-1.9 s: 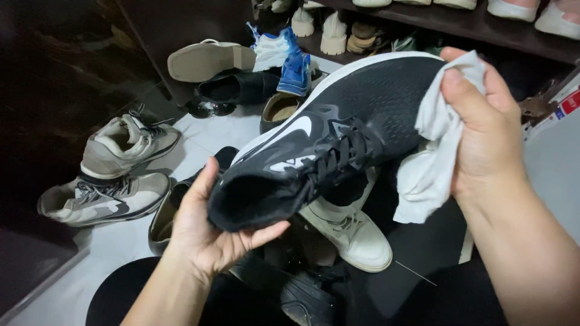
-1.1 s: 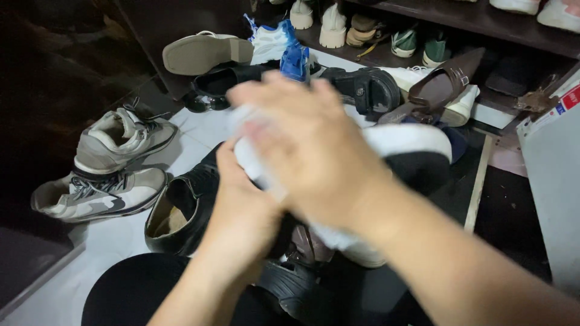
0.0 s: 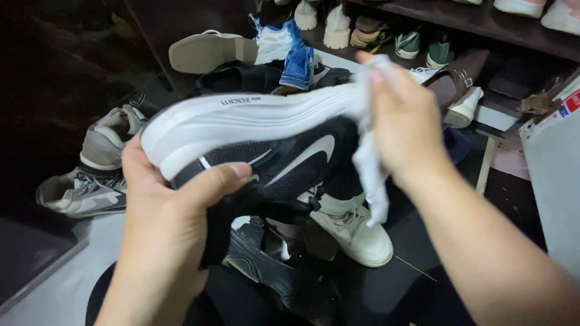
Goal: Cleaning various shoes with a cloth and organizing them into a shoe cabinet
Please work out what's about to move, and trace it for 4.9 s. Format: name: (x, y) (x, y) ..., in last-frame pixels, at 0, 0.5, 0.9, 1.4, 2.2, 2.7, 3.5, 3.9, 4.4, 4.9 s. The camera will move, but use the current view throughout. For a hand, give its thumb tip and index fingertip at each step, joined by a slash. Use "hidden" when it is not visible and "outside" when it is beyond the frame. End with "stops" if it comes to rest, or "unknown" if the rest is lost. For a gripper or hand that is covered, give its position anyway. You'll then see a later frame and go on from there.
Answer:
black Nike sneaker with white sole: (263, 154) (205, 131) (284, 217) (287, 203) (279, 200) (272, 189) (279, 188) (280, 183) (274, 184) (273, 202)
white cleaning cloth: (370, 145) (368, 208) (284, 182) (316, 193) (336, 201) (309, 201) (326, 210) (321, 184) (328, 190) (307, 225)
left hand: (238, 168)/(173, 122) (200, 162)/(125, 23) (294, 182)/(276, 156) (292, 227)/(262, 196) (272, 242)/(268, 183) (281, 231)/(244, 138) (294, 222)/(255, 132) (299, 220)/(254, 129) (285, 200)/(235, 130) (287, 194)/(239, 128)
right hand: (369, 78)/(356, 58) (339, 142)/(326, 151) (270, 130)/(254, 90) (262, 132)/(274, 147) (277, 182)/(274, 188) (285, 158)/(265, 150) (310, 191)/(295, 185) (308, 145)/(283, 141) (343, 155)/(326, 151) (324, 212)/(317, 176)

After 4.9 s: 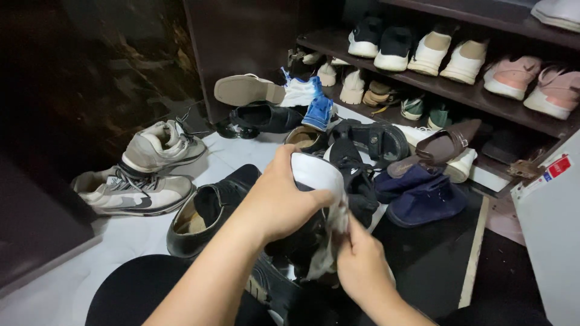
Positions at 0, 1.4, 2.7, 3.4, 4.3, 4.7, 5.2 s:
black Nike sneaker with white sole: (313, 208) (326, 202) (345, 178) (350, 176) (357, 199) (320, 202) (329, 210)
white cleaning cloth: (331, 240) (343, 229) (366, 196) (373, 208) (362, 167) (396, 201) (361, 200)
left hand: (329, 200)/(291, 148) (342, 169)/(298, 149) (357, 191)/(355, 153) (360, 188)/(358, 152) (347, 240)/(335, 157) (330, 206)/(281, 162) (338, 191)/(294, 174)
right hand: (347, 230)/(344, 199) (348, 241)/(351, 199) (356, 216)/(355, 193) (364, 225)/(353, 203) (347, 183)/(337, 166) (392, 189)/(384, 184) (356, 241)/(353, 206)

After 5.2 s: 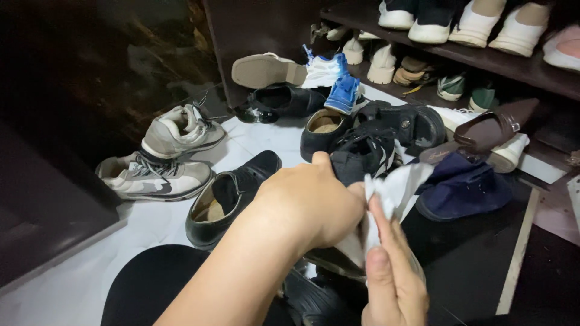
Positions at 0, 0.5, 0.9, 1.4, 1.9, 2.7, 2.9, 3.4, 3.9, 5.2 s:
black Nike sneaker with white sole: (352, 208) (345, 211) (351, 213) (353, 213) (342, 234) (404, 244) (404, 254) (410, 242) (423, 234) (317, 212)
white cleaning cloth: (390, 197) (371, 217) (379, 245) (373, 254) (375, 273) (432, 163) (397, 181) (429, 155) (400, 152) (385, 185)
left hand: (363, 187)/(312, 165) (359, 174)/(308, 148) (366, 174)/(308, 149) (381, 187)/(314, 151) (356, 276)/(347, 221) outside outside outside outside (292, 121)/(299, 128)
right hand: (383, 246)/(379, 204) (384, 224)/(374, 196) (379, 253)/(384, 239) (384, 243)/(379, 221) (383, 260)/(378, 251) (440, 165)/(426, 150) (412, 178)/(391, 158) (442, 152)/(434, 166) (412, 163)/(403, 166) (412, 199)/(366, 172)

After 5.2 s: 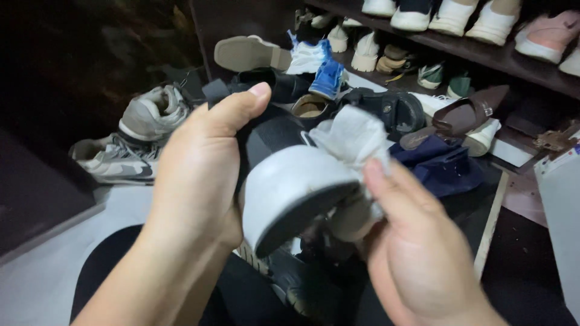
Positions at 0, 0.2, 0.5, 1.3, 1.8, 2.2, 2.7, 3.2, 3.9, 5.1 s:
black Nike sneaker with white sole: (290, 177) (290, 188) (296, 217) (360, 225) (339, 227) (359, 264) (376, 275) (325, 174) (304, 147) (313, 165)
white cleaning cloth: (353, 149) (342, 153) (319, 152) (375, 188) (375, 198) (328, 196) (397, 230) (348, 130) (322, 168) (367, 208)
left hand: (264, 86)/(272, 95) (264, 114)/(279, 125) (285, 133)/(286, 144) (352, 175)/(354, 187) (320, 168)/(326, 187) (348, 253)/(342, 257) (386, 262)/(380, 272) (328, 149)/(353, 157) (268, 140)/(300, 139) (271, 157)/(301, 152)
right hand: (377, 160)/(337, 139) (369, 169)/(328, 149) (313, 198)/(295, 171) (370, 195)/(349, 193) (357, 188)/(336, 183) (332, 216)/(317, 210) (364, 209)/(350, 220) (346, 184)/(319, 131) (349, 196)/(325, 150) (352, 221)/(364, 191)

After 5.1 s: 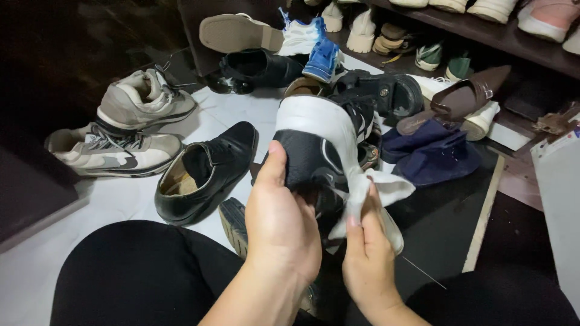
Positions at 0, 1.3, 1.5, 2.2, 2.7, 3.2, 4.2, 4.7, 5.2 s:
black Nike sneaker with white sole: (315, 154) (350, 173) (360, 204) (329, 217) (360, 240) (373, 147) (294, 126) (353, 129) (332, 91)
white cleaning cloth: (370, 199) (318, 144) (340, 131) (348, 167) (343, 142) (439, 55) (432, 26) (490, 6) (421, 107)
left hand: (268, 145)/(301, 139) (346, 171)/(365, 169) (362, 178)/(380, 184) (314, 160)/(315, 171) (349, 163)/(352, 182) (413, 177)/(342, 98) (264, 160)/(264, 152) (231, 181)/(253, 173) (224, 157)/(268, 156)
right hand: (354, 213)/(366, 181) (341, 144)/(312, 115) (369, 116)/(346, 106) (365, 186)/(346, 189) (361, 166)/(337, 164) (434, 73)/(418, 93) (454, 26)/(446, 6) (507, 6)/(463, 28) (420, 82)/(396, 75)

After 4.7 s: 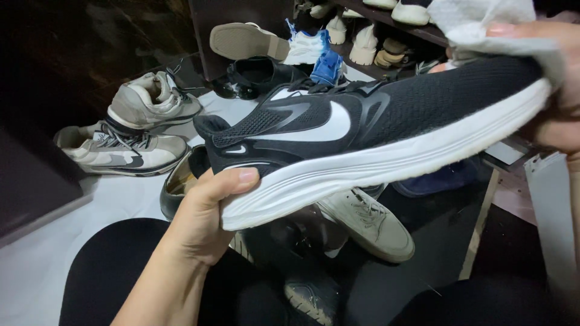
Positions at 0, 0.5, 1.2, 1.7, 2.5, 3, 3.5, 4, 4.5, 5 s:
black Nike sneaker with white sole: (362, 131) (345, 99) (247, 138) (267, 147) (253, 153) stops
white cleaning cloth: (485, 32) (423, 119) (352, 216) (371, 174) (330, 172) (299, 223) (345, 103) (377, 71) (340, 179) (441, 90)
black Nike sneaker with white sole: (346, 149) (346, 149) (346, 149) (346, 149) (338, 129) (306, 128) (324, 183) (330, 182) (322, 164) (359, 199)
left hand: (248, 176)/(266, 171) (243, 153)/(281, 156) (255, 159)/(211, 139) (267, 185)/(237, 139) (306, 167)/(279, 143) (296, 174)/(316, 183) (296, 199)/(314, 202) (296, 207)/(312, 212) (297, 192)/(311, 198) (307, 241)/(319, 230)
right hand: (499, 33)/(462, 50) (422, 95)/(400, 89) (355, 230)/(357, 194) (368, 192)/(373, 170) (356, 163)/(347, 144) (336, 214)/(308, 184) (353, 124)/(366, 116) (380, 86)/(391, 80) (353, 187)/(360, 172) (437, 99)/(429, 97)

